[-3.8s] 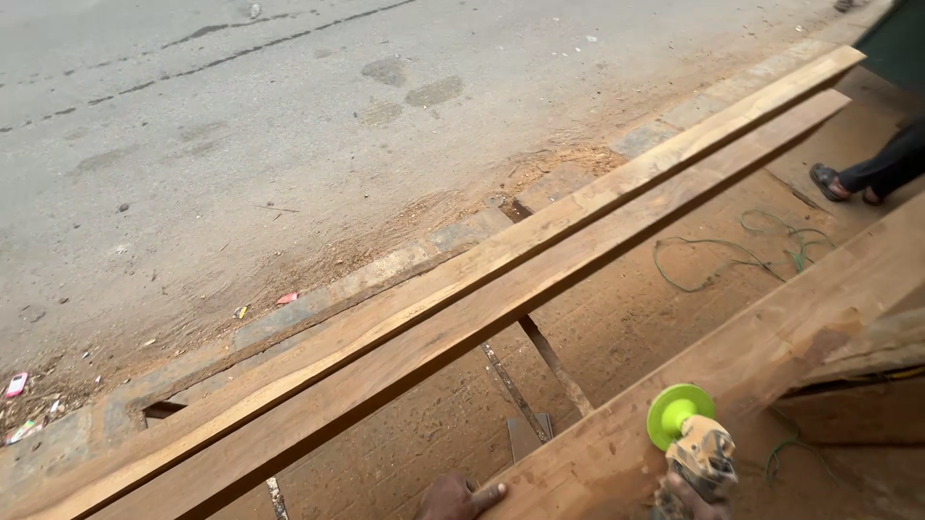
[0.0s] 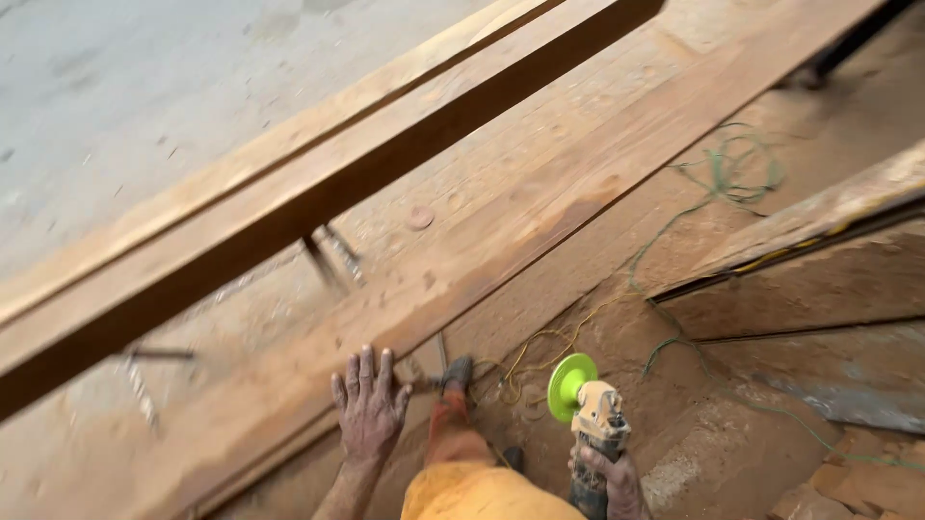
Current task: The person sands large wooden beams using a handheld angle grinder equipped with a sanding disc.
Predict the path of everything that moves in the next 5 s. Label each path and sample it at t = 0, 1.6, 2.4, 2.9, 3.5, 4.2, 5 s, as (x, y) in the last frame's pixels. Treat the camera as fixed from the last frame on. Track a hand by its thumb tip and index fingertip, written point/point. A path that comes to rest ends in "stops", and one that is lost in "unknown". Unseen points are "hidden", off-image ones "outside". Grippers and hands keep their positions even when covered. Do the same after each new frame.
angle grinder with green sanding disc: (597, 426) outside outside outside outside outside outside
left hand: (409, 387)/(386, 351) outside outside outside outside outside outside
right hand: (583, 453)/(578, 438) outside outside outside outside outside outside

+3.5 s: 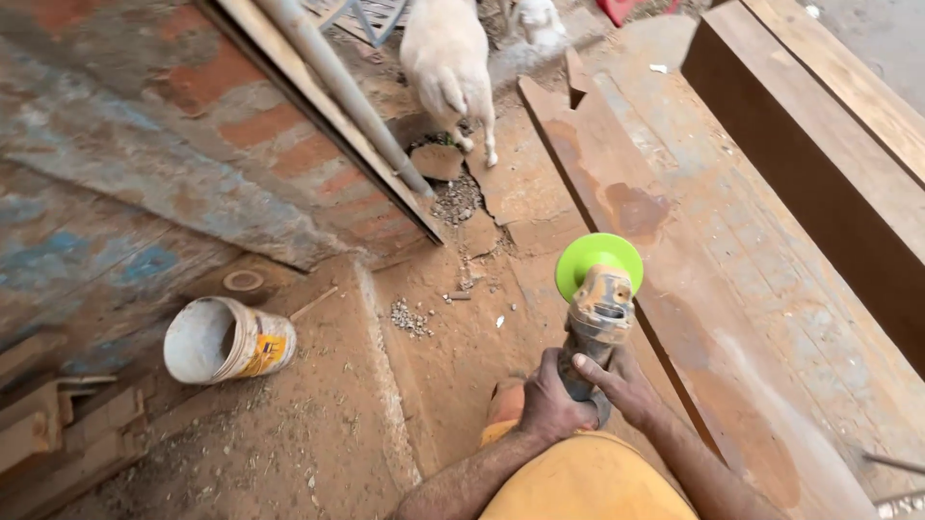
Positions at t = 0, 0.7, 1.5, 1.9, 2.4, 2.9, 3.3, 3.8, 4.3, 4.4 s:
angle grinder with green sanding disc: (598, 312) (631, 296) (540, 229) (481, 167) (513, 184) (511, 179) (517, 164) (506, 167) (507, 183) (530, 243)
left hand: (600, 400)/(568, 354) (598, 378)/(590, 321) (526, 290)/(515, 255) (479, 217)/(455, 167) (480, 230)/(506, 168) (480, 229)/(504, 168) (494, 216)/(519, 150) (481, 217)/(506, 155) (480, 234)/(505, 173) (487, 268)/(517, 215)
right hand: (577, 360)/(573, 338) (598, 328)/(589, 306) (596, 350)/(629, 330) (726, 445)/(756, 451) (738, 471)/(770, 478) (749, 495)/(749, 512) (755, 481)/(751, 510) (751, 484)/(757, 517) (752, 493)/(752, 514) (754, 493)/(751, 518)

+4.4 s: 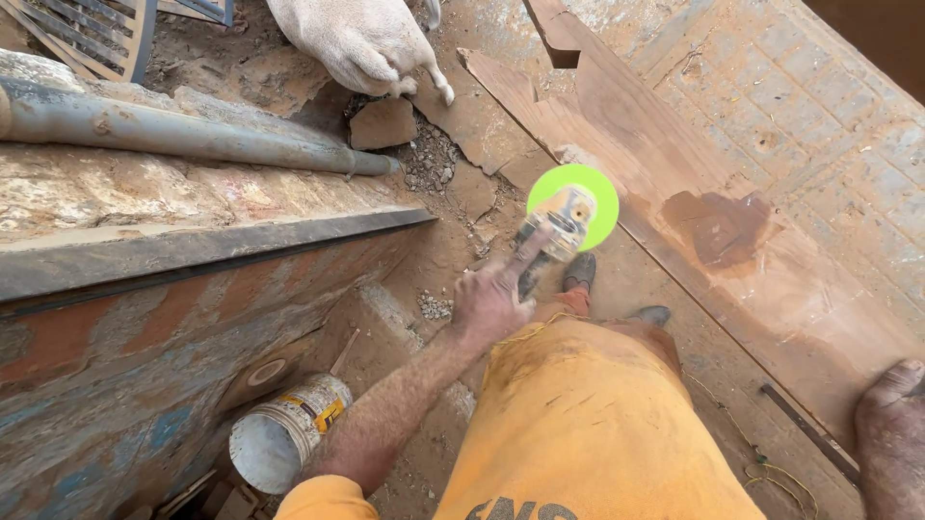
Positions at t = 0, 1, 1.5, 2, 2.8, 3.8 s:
angle grinder with green sanding disc: (556, 234) (577, 257) (562, 222) (593, 274) (592, 229) (604, 188)
left hand: (519, 280)/(526, 215) (554, 322)/(569, 260) (539, 281)/(551, 212) (577, 339)/(593, 280) (564, 286)/(581, 216) (579, 261)/(604, 182)
right hand: (908, 374)/(905, 390) (889, 383)/(907, 387) unknown

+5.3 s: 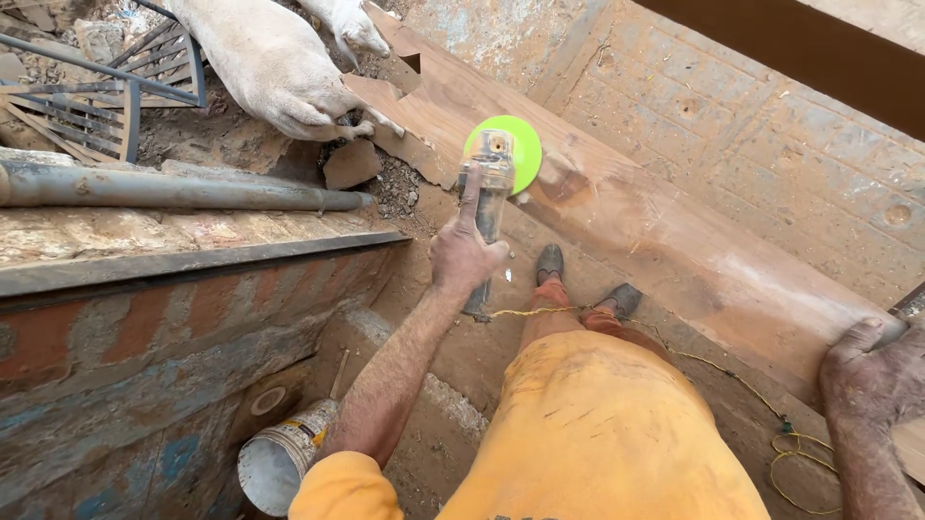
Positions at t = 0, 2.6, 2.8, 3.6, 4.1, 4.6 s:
angle grinder with green sanding disc: (488, 178) (544, 231) (495, 208) (490, 217) (477, 228) (510, 256)
left hand: (502, 251)/(485, 171) (536, 293)/(539, 229) (496, 280)/(479, 204) (499, 287)/(483, 220) (489, 299)/(467, 231) (501, 324)/(489, 251)

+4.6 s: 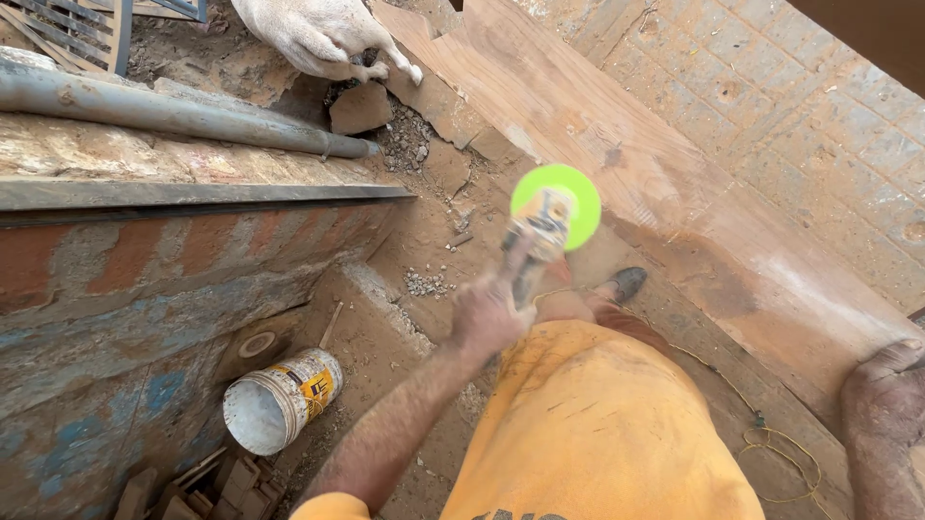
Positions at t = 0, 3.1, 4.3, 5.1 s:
angle grinder with green sanding disc: (539, 234) (441, 65) (768, 282) (614, 221)
left hand: (518, 303)/(518, 226) (450, 133)/(409, 50) (669, 366)/(684, 247) (583, 254)/(583, 258)
right hand: (899, 360)/(903, 364) outside (721, 300)/(718, 281) (595, 227)/(586, 223)

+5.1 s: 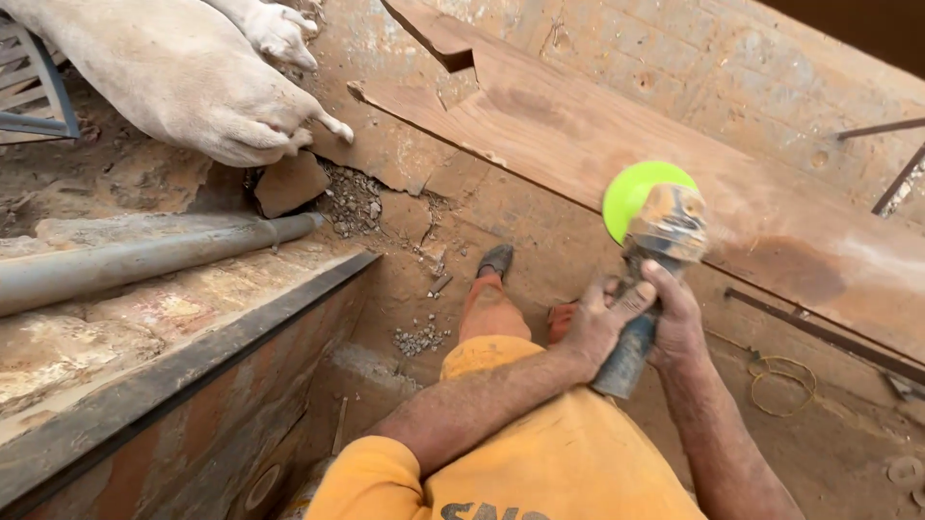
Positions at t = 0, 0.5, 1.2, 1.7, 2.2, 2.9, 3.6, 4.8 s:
angle grinder with green sanding disc: (658, 248) (694, 250) (754, 262) (879, 333) (730, 270) (775, 303) (757, 300) (738, 304)
left hand: (643, 291)/(631, 287) (675, 287)/(661, 291) (733, 308)/(720, 304) (859, 367)/(818, 358) (715, 315)/(697, 307) (755, 351)/(733, 341) (750, 348)/(729, 337) (731, 356)/(713, 341)
right hand: (651, 265)/(628, 257) (683, 266)/(660, 259) (738, 287)/(714, 287) (885, 344)/(842, 331) (719, 301)/(692, 300) (770, 333)/(737, 315) (749, 326)/(723, 319) (732, 334)/(702, 316)

